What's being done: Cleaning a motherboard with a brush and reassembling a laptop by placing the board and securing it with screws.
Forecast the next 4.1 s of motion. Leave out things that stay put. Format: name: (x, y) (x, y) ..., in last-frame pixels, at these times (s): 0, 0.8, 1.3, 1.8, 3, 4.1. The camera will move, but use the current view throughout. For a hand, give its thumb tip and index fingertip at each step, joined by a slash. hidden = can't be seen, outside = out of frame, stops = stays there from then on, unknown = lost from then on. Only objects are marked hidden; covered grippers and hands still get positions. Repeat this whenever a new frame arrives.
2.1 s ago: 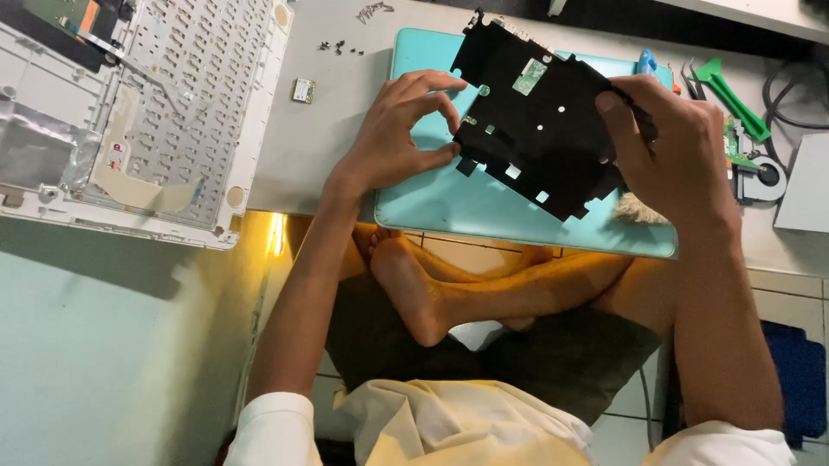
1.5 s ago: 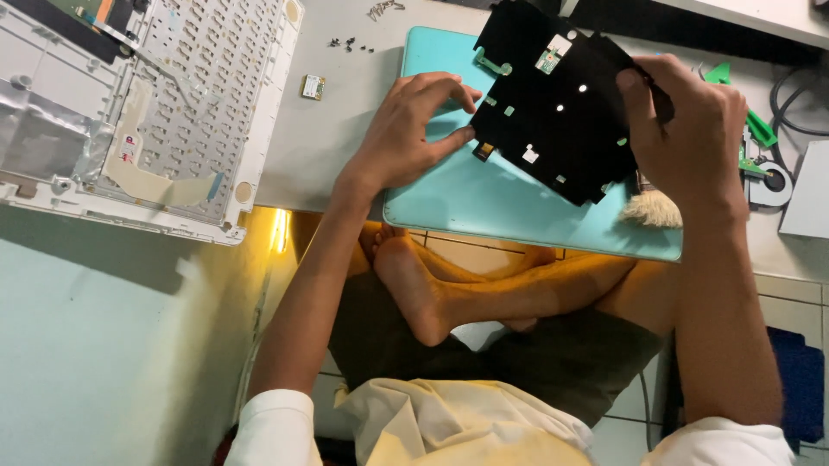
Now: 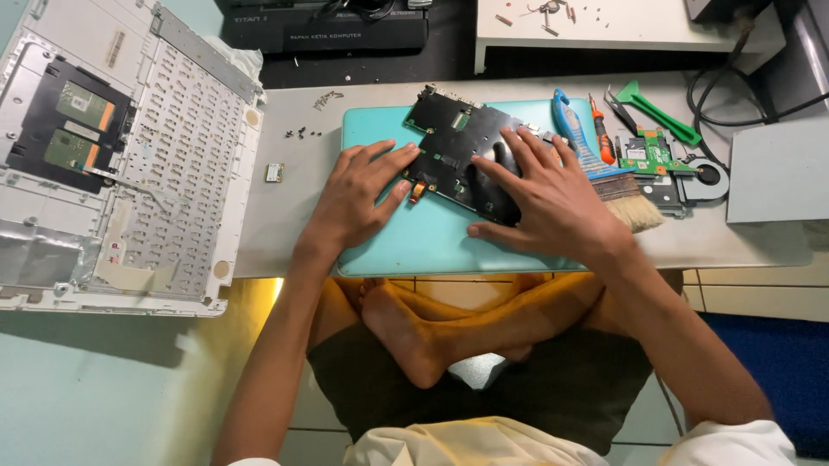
laptop motherboard (green, with black backing): (471, 155) (474, 159) (475, 163) (484, 107) (460, 174) (472, 175)
blue-handled paintbrush: (598, 168) (598, 168) (598, 168) (598, 168) (578, 167) (494, 85)
left hand: (408, 183)/(420, 153) (400, 182)/(413, 152) (405, 188)/(418, 163) (389, 172)/(382, 127) (417, 234)/(401, 201) (472, 208)/(446, 159)
right hand: (468, 235)/(471, 160) (488, 152)/(514, 114) (487, 158)/(529, 152) (511, 116)/(530, 119) (562, 186)/(598, 153) (484, 107)/(489, 91)

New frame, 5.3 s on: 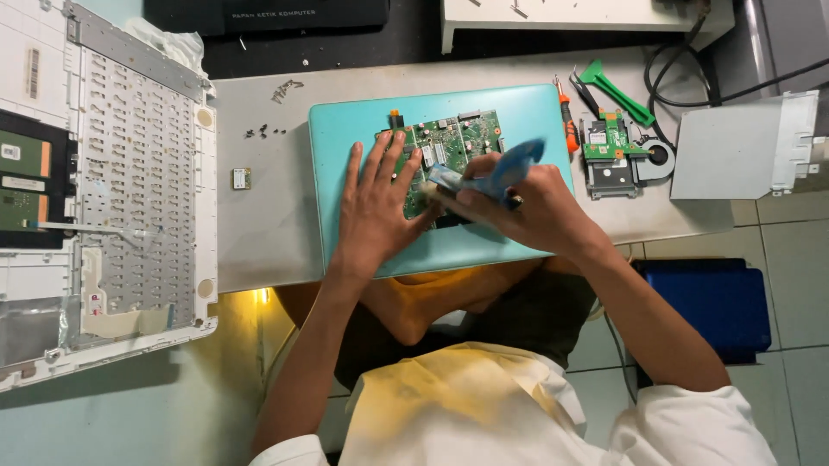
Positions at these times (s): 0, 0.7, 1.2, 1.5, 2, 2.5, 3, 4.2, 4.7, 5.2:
laptop motherboard (green, with black backing): (446, 163) (443, 165) (439, 170) (418, 168) (416, 178) (415, 178) (421, 167) stops
blue-handled paintbrush: (482, 181) (459, 180) (367, 207) (445, 196) (410, 99) (426, 118) (381, 202) (531, 148) (530, 150) (535, 161)
left hand: (449, 205)/(420, 153) (447, 217)/(427, 148) (401, 234)/(391, 155) (409, 251)/(384, 140) (407, 236)/(389, 174) (407, 240)/(388, 168) (411, 240)/(368, 139) unknown
right hand: (462, 198)/(466, 177) (446, 202)/(447, 175) (364, 219)/(363, 203) (435, 208)/(428, 181) (398, 102)/(413, 105) (412, 132)/(418, 115) (376, 210)/(374, 195) (504, 149)/(522, 143) (503, 151)/(520, 145) (515, 156)/(533, 144)

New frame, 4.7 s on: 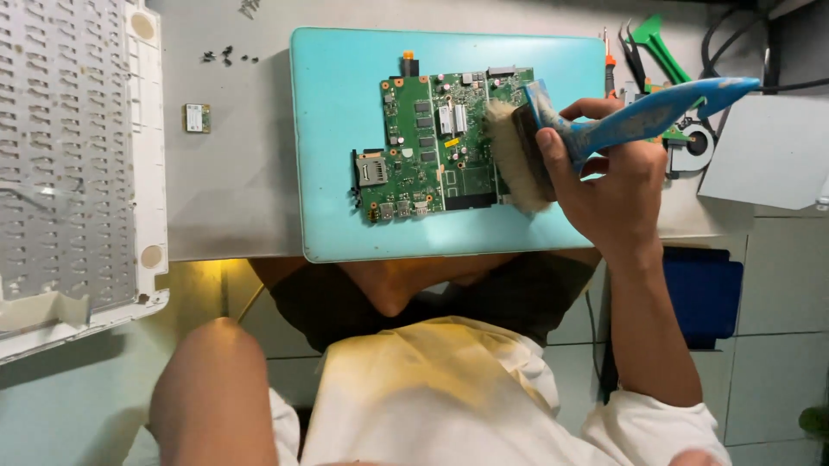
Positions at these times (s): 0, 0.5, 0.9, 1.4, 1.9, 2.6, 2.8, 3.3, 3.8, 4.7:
laptop motherboard (green, with black backing): (448, 142) (448, 142) (462, 145) (473, 150) (482, 154) (475, 145) (470, 141) (466, 150) (453, 167) (469, 157)
blue-handled paintbrush: (589, 137) (590, 149) (583, 129) (546, 54) (591, 55) (564, 134) (555, 188) (434, 188) (468, 51) (685, 129)
right hand: (550, 130)/(570, 124) (562, 138)/(585, 125) (542, 132)/(564, 112) (516, 54)/(533, 44) (557, 60)/(571, 60) (541, 145)/(550, 128) (526, 205)/(523, 175) (434, 208)/(433, 171) (430, 65)/(447, 50) (670, 117)/(680, 108)

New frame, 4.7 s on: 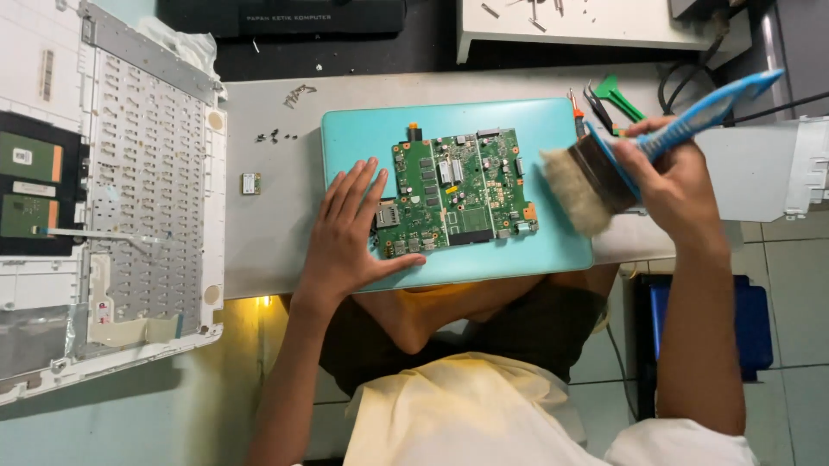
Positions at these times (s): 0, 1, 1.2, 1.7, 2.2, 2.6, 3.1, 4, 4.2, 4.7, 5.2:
laptop motherboard (green, with black backing): (456, 192) (426, 185) (425, 177) (422, 179) (506, 179) (504, 171) (564, 150) (475, 232) (352, 232) (187, 214) (183, 209)
blue-handled paintbrush: (635, 155) (716, 165) (684, 123) (712, 124) (702, 136) stops
left hand: (427, 261)/(391, 175) (421, 257)/(378, 217) (429, 252)/(377, 210) (413, 222)/(377, 212) (454, 218)/(471, 213) (483, 232)/(492, 227) (442, 293)/(418, 218) (346, 332)/(359, 264) (288, 302)/(291, 285) (165, 253)/(165, 239) (134, 242)/(126, 239)
right hand: (620, 147)/(628, 140) (773, 144)/(781, 143) (728, 113)/(744, 121) (754, 138)/(779, 139) (595, 167)/(553, 141) (558, 165)/(547, 148) (615, 149)/(610, 124) (520, 201)/(493, 161) (401, 222)/(375, 191) (407, 249)/(378, 206) (469, 263)/(439, 232)

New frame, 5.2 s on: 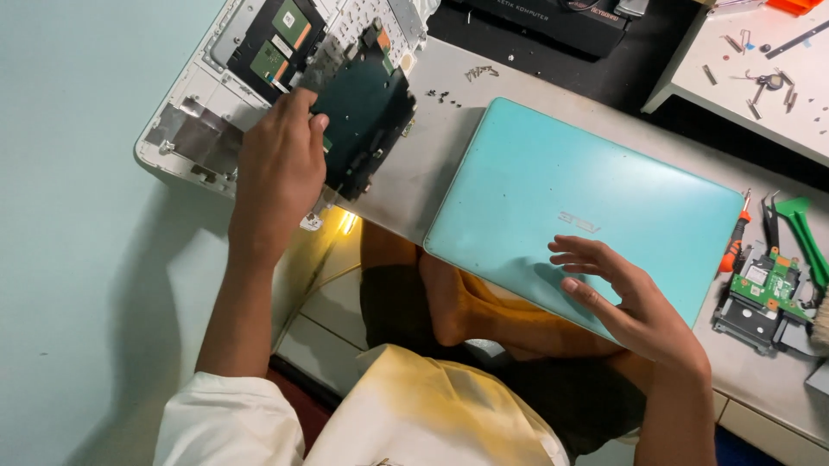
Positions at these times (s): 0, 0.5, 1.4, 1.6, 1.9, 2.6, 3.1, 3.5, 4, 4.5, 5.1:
laptop motherboard (green, with black backing): (360, 114) (385, 121) (336, 139) (335, 135) (337, 122) stops
turquoise ASUS laptop: (586, 223) (586, 223) (586, 223) (586, 223) (586, 223) (586, 223) (580, 220) (579, 220) (577, 211) (577, 212) (582, 206)
left hand: (321, 118)/(317, 114) (386, 188)/(383, 189) (370, 225)/(371, 204) (367, 221)/(366, 196) (358, 222)/(362, 210) (445, 279)/(427, 224) (469, 275)/(453, 192) (470, 269)/(450, 204) (473, 258)/(449, 212) (476, 265)/(447, 189) (482, 257)/(444, 181)
right hand: (567, 284)/(552, 244) (452, 122)/(449, 90) (352, 110)/(333, 112) (348, 103)/(322, 104) (346, 100)/(310, 80) (486, 237)/(484, 168) (540, 307)/(562, 257) (541, 308)/(564, 257) (529, 297)/(553, 244) (514, 286)/(536, 229) (523, 282)/(537, 224)

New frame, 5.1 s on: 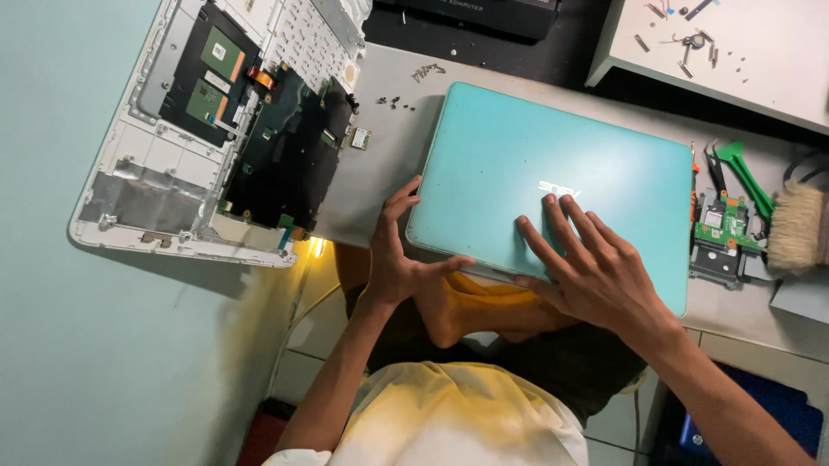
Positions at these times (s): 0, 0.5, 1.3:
left hand: (472, 264)/(418, 197) (469, 255)/(413, 174) (466, 274)/(423, 205)
right hand: (516, 281)/(518, 221) (531, 271)/(525, 216) (647, 280)/(692, 245)

